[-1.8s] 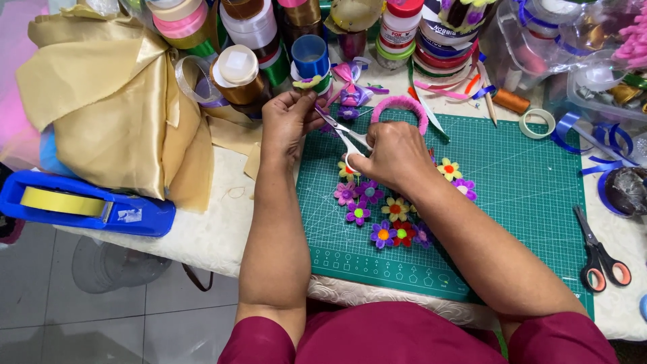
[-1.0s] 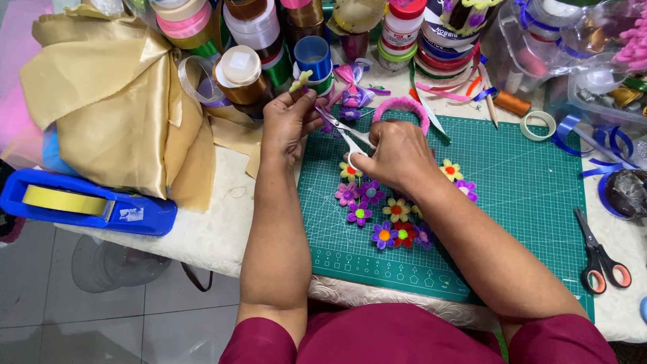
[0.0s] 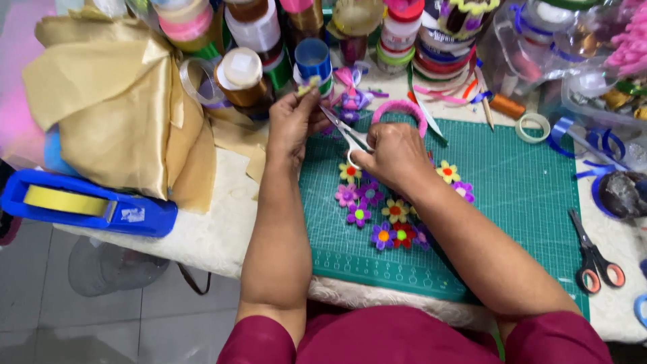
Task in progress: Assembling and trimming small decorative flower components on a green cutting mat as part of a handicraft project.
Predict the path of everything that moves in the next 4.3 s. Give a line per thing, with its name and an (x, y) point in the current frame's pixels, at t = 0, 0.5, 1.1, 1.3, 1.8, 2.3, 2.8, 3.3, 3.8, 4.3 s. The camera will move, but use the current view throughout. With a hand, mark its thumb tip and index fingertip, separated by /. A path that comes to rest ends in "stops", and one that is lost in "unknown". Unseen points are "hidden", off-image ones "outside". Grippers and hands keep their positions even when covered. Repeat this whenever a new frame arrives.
left hand: (320, 89)/(321, 93) (320, 88)/(321, 96) (322, 87)/(321, 98) (320, 88)/(320, 98) (318, 88)/(320, 95) (315, 88)/(318, 93) (317, 89)/(319, 93) (318, 89)/(321, 93) (320, 92)/(321, 89) (318, 90)/(316, 77)

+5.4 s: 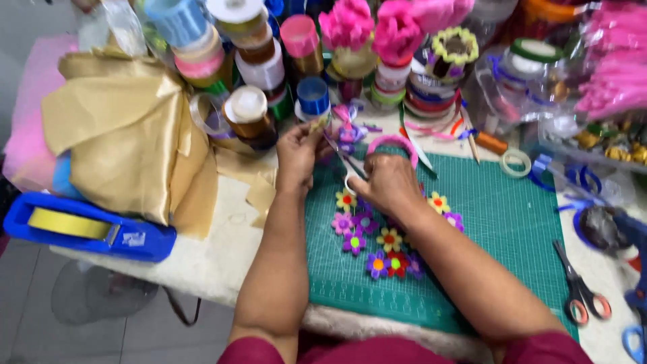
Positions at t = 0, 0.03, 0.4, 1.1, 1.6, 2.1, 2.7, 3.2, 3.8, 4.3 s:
white-handled scissors: (346, 162) (346, 166) (344, 161) (356, 164) (354, 167) (354, 148) (349, 151) (351, 148) stops
yellow flower with purple stem: (318, 125) (318, 129) (315, 125) (306, 124) (311, 126) (314, 126) (325, 126) (327, 125) (345, 117) (334, 120)
left hand: (323, 124)/(323, 120) (322, 124)/(322, 120) (319, 126)/(319, 122) (313, 129)/(307, 117) (317, 139)/(307, 117) (327, 138)/(314, 116) (335, 140)/(324, 118) (339, 135)/(326, 117) (333, 135)/(339, 128) (338, 131)/(343, 130)
right hand: (350, 181)/(370, 183) (350, 180)/(370, 181) (350, 183)/(367, 185) (359, 182)/(375, 184) (356, 186)/(373, 187) (355, 172)/(355, 174) (348, 173)/(348, 177) (349, 167)/(348, 171) (355, 165)/(355, 168) (345, 167)/(349, 171)

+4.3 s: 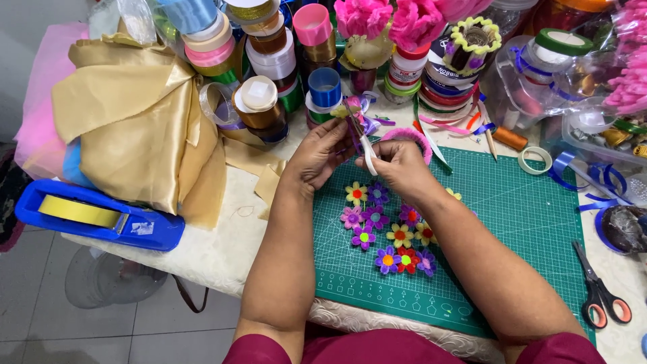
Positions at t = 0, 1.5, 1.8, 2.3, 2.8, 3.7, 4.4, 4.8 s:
white-handled scissors: (364, 140) (369, 136) (369, 138) (370, 134) (357, 156) stops
yellow flower with purple stem: (344, 111) (360, 105) (362, 105) (346, 99) (287, 83) (291, 90) (296, 92) (298, 90)
left hand: (348, 123)/(353, 122) (371, 143)/(367, 135) (366, 144)/(368, 136) (354, 135)/(353, 132) (315, 110)/(316, 109) (320, 114)/(320, 111) stops
right hand: (355, 160)/(358, 164) (370, 157)/(376, 160) (371, 156)/(377, 160) (374, 156)/(378, 166) (366, 183)/(377, 178) (363, 177)/(381, 174) stops

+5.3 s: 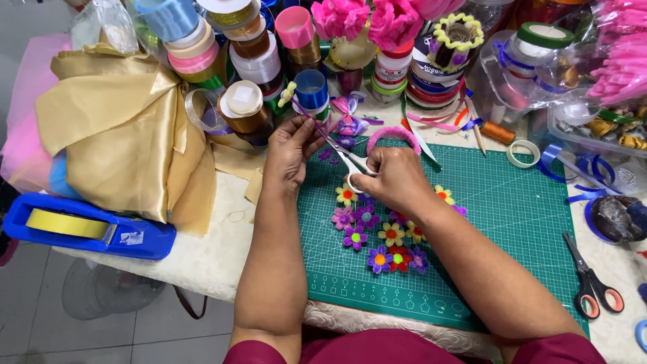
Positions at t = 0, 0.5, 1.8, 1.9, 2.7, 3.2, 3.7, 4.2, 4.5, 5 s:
yellow flower with purple stem: (287, 95) (290, 96) (289, 103) (289, 105) (292, 106) (294, 107) (296, 107) stops

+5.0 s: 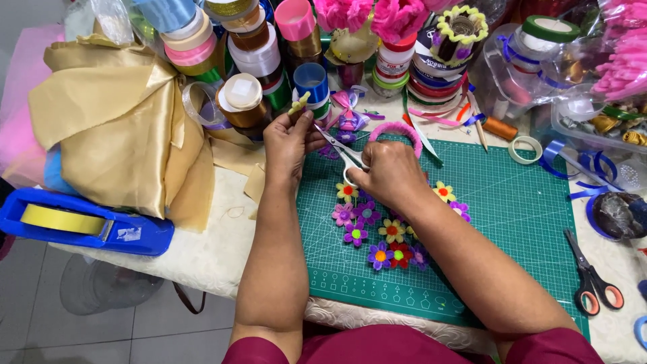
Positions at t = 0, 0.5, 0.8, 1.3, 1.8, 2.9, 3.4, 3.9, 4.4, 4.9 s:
yellow flower with purple stem: (299, 104) (302, 106) (301, 108) (305, 107) (303, 108) (309, 111) (310, 112) (310, 114) (298, 113) (308, 114)
left hand: (311, 112)/(312, 117) (314, 113)/(316, 118) (308, 112)/(293, 99) (311, 114)/(312, 109) (311, 114)/(311, 110) (313, 117)/(312, 113) (313, 118)/(312, 113) (313, 121)/(313, 114) (303, 117)/(299, 107) (312, 121)/(298, 106)

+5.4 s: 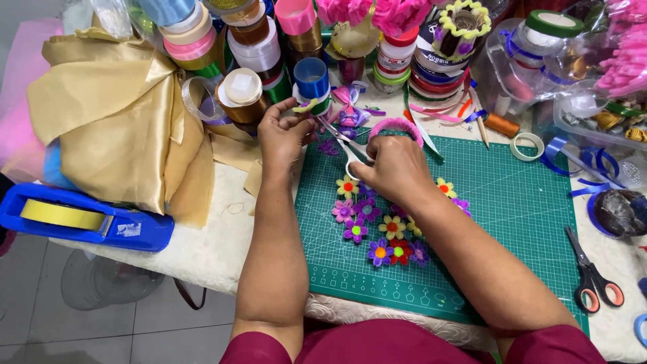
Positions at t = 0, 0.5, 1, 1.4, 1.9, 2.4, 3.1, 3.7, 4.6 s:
left hand: (314, 121)/(296, 99) (313, 114)/(295, 98) (316, 115)/(299, 101) (315, 113)/(299, 101) (312, 113)/(300, 98) (313, 113)/(298, 98) (317, 112)/(305, 97) (314, 112)/(310, 97) (315, 112)/(316, 105)

